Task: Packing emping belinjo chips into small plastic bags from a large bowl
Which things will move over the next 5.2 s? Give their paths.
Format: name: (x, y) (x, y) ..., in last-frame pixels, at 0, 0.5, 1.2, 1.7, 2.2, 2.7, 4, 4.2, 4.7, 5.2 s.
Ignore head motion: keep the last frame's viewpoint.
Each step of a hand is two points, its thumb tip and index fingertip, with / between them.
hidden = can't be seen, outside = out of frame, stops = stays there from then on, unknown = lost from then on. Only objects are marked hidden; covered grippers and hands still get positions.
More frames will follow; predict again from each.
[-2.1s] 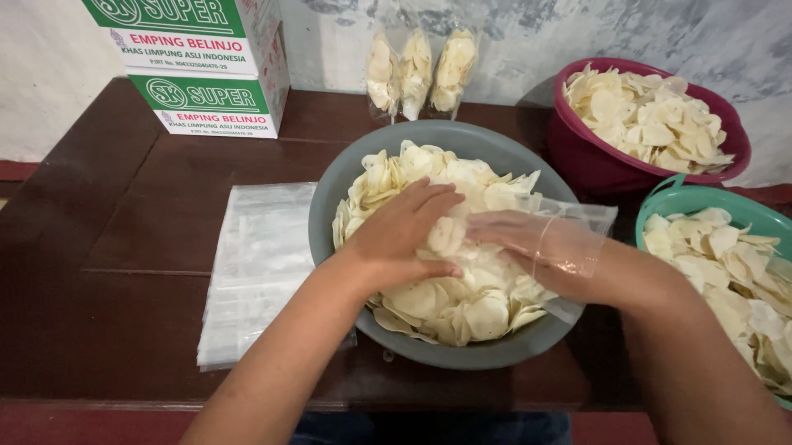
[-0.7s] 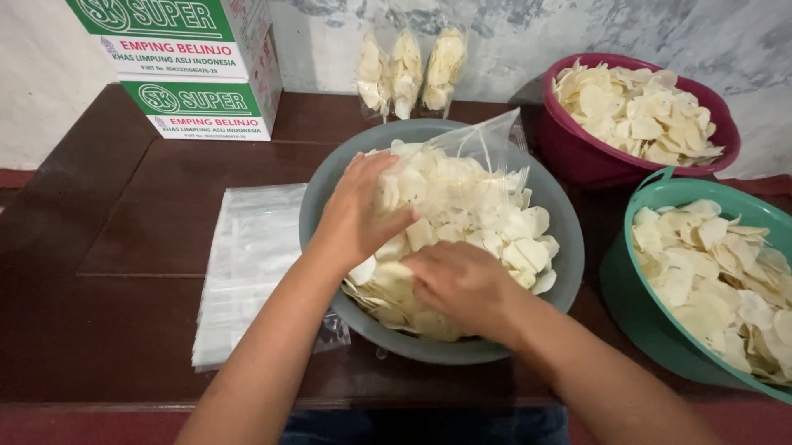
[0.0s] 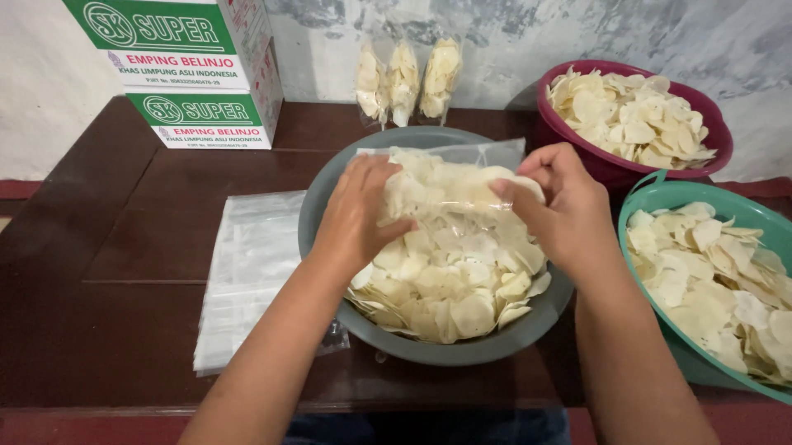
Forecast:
clear plastic bag of chips: (445, 188) (444, 197) (454, 222) (451, 221) (448, 222) (444, 199) (447, 215) (447, 220) (442, 233) (453, 227)
small handful of pale chips: (520, 190) (460, 200) hidden hidden hidden hidden hidden hidden hidden hidden
left hand: (413, 231)/(399, 167) (420, 237)/(407, 179) (425, 260)/(424, 182) (428, 255)/(420, 177) (435, 263)/(419, 173) (432, 239)/(395, 155) (439, 249)/(415, 179) (437, 244)/(414, 179) (433, 259)/(428, 181) (431, 269)/(428, 185)
right hand: (505, 189)/(525, 174) (483, 206)/(486, 191) (488, 236)/(461, 198) (469, 243)/(448, 222) (461, 240)/(438, 215) (516, 201)/(490, 173) (474, 239)/(454, 235) (468, 242)/(438, 231) (459, 250)/(419, 216) (455, 236)/(425, 214)

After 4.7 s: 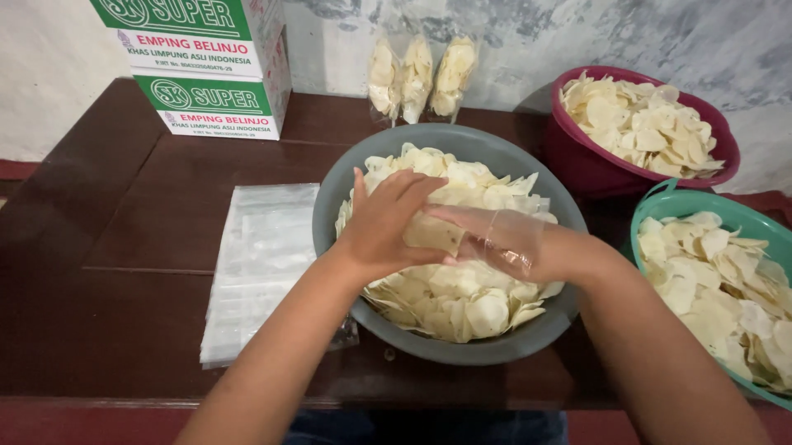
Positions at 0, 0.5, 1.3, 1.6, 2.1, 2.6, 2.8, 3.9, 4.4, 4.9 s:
clear plastic bag of chips: (460, 235) (470, 229) (473, 225) (474, 222) (471, 225) (468, 230) (468, 230) (479, 230) (481, 228) (476, 237)
left hand: (448, 261)/(447, 182) (446, 270)/(446, 186) (438, 257)/(437, 191) (437, 254)/(447, 182) (434, 255)/(443, 186) (431, 257)/(442, 189) (432, 257)/(442, 191) (437, 260)/(447, 194) (440, 259)/(447, 194) (434, 259)/(447, 202)
right hand: (478, 252)/(439, 217) (473, 239)/(443, 215) (499, 252)/(478, 246) (504, 247)/(480, 241) (493, 249)/(465, 245) (501, 258)/(457, 241) (499, 256)/(453, 230) (499, 248)/(465, 210) (471, 241)/(462, 231) (469, 252)/(438, 213)

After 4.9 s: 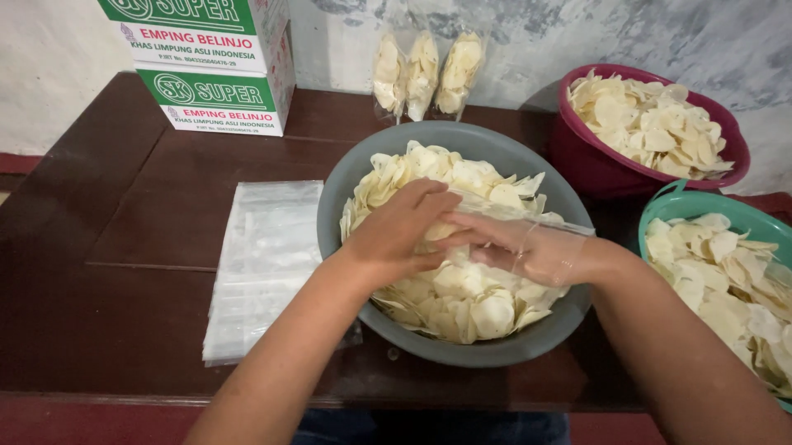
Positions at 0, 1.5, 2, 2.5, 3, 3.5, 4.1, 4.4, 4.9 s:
clear plastic bag of chips: (485, 237) (483, 212) (484, 211) (482, 171) (476, 165) (478, 169) (480, 161) stops
left hand: (442, 259)/(456, 201) (448, 215)/(466, 177) (440, 202)/(475, 170) (444, 212)/(434, 149) (438, 196)/(424, 134) (439, 212)/(426, 152) (436, 207)/(430, 156) (436, 207)/(427, 157) (436, 202)/(427, 151)
right hand: (479, 252)/(447, 213) (531, 196)/(478, 183) (528, 242)/(489, 209) (589, 169)/(585, 144) (508, 213)/(503, 196) (502, 203)/(509, 203) (591, 151)/(567, 142) (500, 230)/(489, 229) (564, 173)/(568, 163)

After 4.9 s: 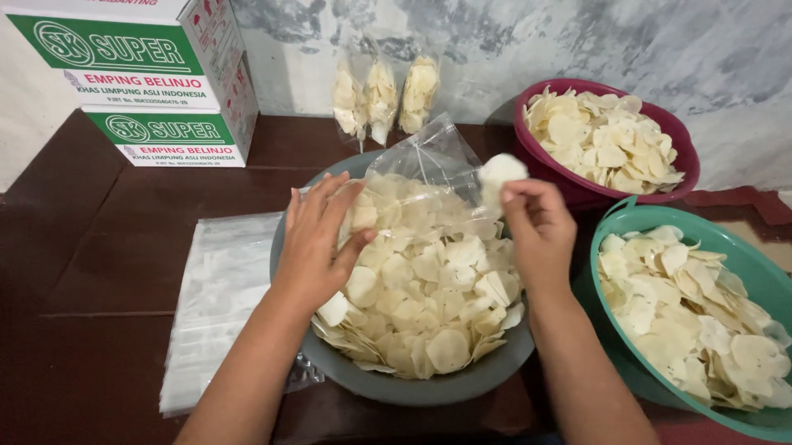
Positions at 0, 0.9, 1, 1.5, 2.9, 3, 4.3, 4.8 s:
clear plastic bag of chips: (412, 192) (416, 194) (416, 195) (423, 210) (425, 235) (426, 235) (426, 246) (421, 242)
few round pale chips: (500, 177) (448, 253) (465, 217) (472, 203) (436, 232) (436, 232) hidden hidden
left hand: (377, 234)/(364, 184) (376, 237)/(365, 187) (377, 237)/(365, 187) (380, 246)/(376, 193) (392, 267)/(395, 210) (392, 270)/(396, 208) (394, 285)/(395, 214) (391, 273)/(387, 212)
right hand: (504, 196)/(506, 186) (446, 265)/(452, 241) (456, 239)/(467, 209) (485, 205)/(489, 191) (456, 257)/(451, 227) (457, 256)/(453, 225) (451, 271)/(434, 241) (457, 265)/(443, 249)

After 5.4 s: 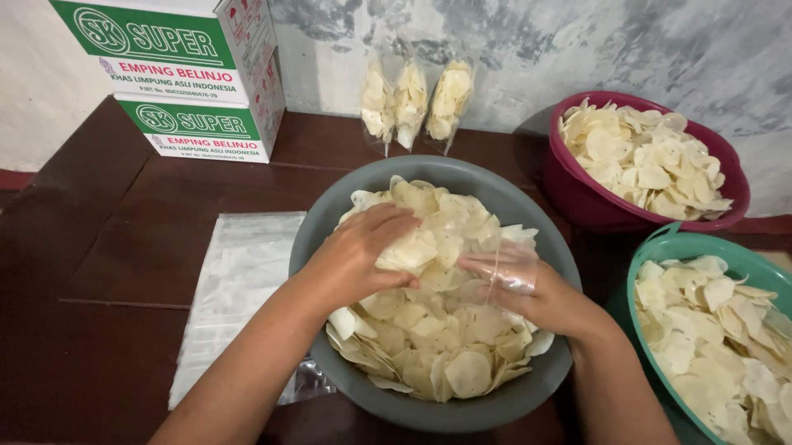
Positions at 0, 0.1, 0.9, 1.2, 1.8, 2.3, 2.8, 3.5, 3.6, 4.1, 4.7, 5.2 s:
clear plastic bag of chips: (448, 260) (447, 260) (448, 264) (449, 265) (451, 265) (449, 272) (452, 270) (455, 254) (455, 241) (457, 250) (450, 238) (456, 239)
round white chip: hidden hidden hidden hidden hidden hidden hidden hidden hidden hidden (529, 237) (515, 245)
left hand: (416, 286)/(415, 225) (415, 287)/(417, 223) (418, 295)/(421, 226) (418, 269)/(421, 229) (400, 249)/(420, 223) (401, 250)/(422, 230) (428, 304)/(427, 232) (429, 295)/(421, 232) (428, 285)/(415, 223) (434, 292)/(418, 231) (431, 296)/(416, 197) (418, 291)/(423, 212)
right hand: (480, 292)/(462, 264) (482, 289)/(461, 261) (486, 301)/(461, 268) (492, 303)/(466, 283) (488, 299)/(466, 277) (491, 306)/(459, 280) (487, 301)/(457, 283) (497, 275)/(479, 264) (530, 240)/(518, 231) (467, 298)/(472, 266) (549, 235)/(538, 215) (536, 239)/(534, 229)

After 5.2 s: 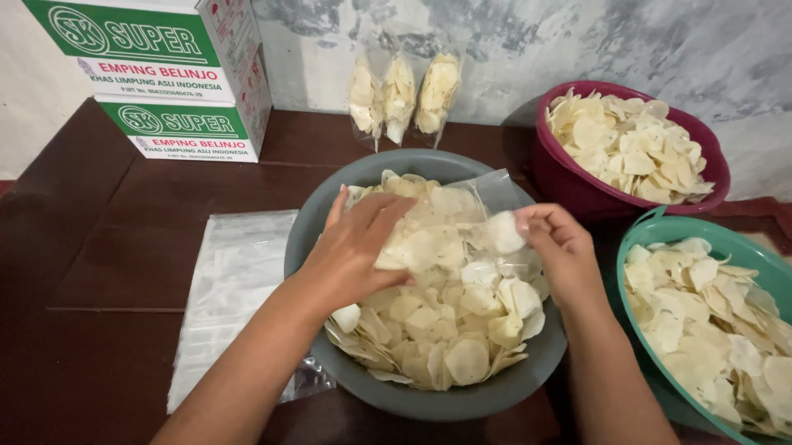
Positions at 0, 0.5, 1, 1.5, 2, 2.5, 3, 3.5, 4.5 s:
clear plastic bag of chips: (445, 229) (448, 247) (452, 260) (447, 262) (448, 266) (442, 273) (451, 275) (454, 272) (460, 279)
round white chip: (504, 232) (452, 248) hidden hidden hidden hidden hidden hidden hidden
left hand: (410, 282)/(412, 203) (400, 283)/(426, 210) (404, 291)/(428, 211) (410, 297)/(404, 203) (409, 261)/(409, 194) (392, 220)/(391, 224) (407, 232)/(414, 221) (416, 316)/(426, 221) (419, 312)/(429, 229)
right hand: (525, 226)/(522, 217) (499, 267)/(477, 245) (480, 286)/(444, 246) (476, 278)/(451, 246) (479, 276)/(454, 238) (465, 295)/(433, 268) (482, 295)/(445, 248) (475, 286)/(448, 252) (476, 305)/(442, 269)

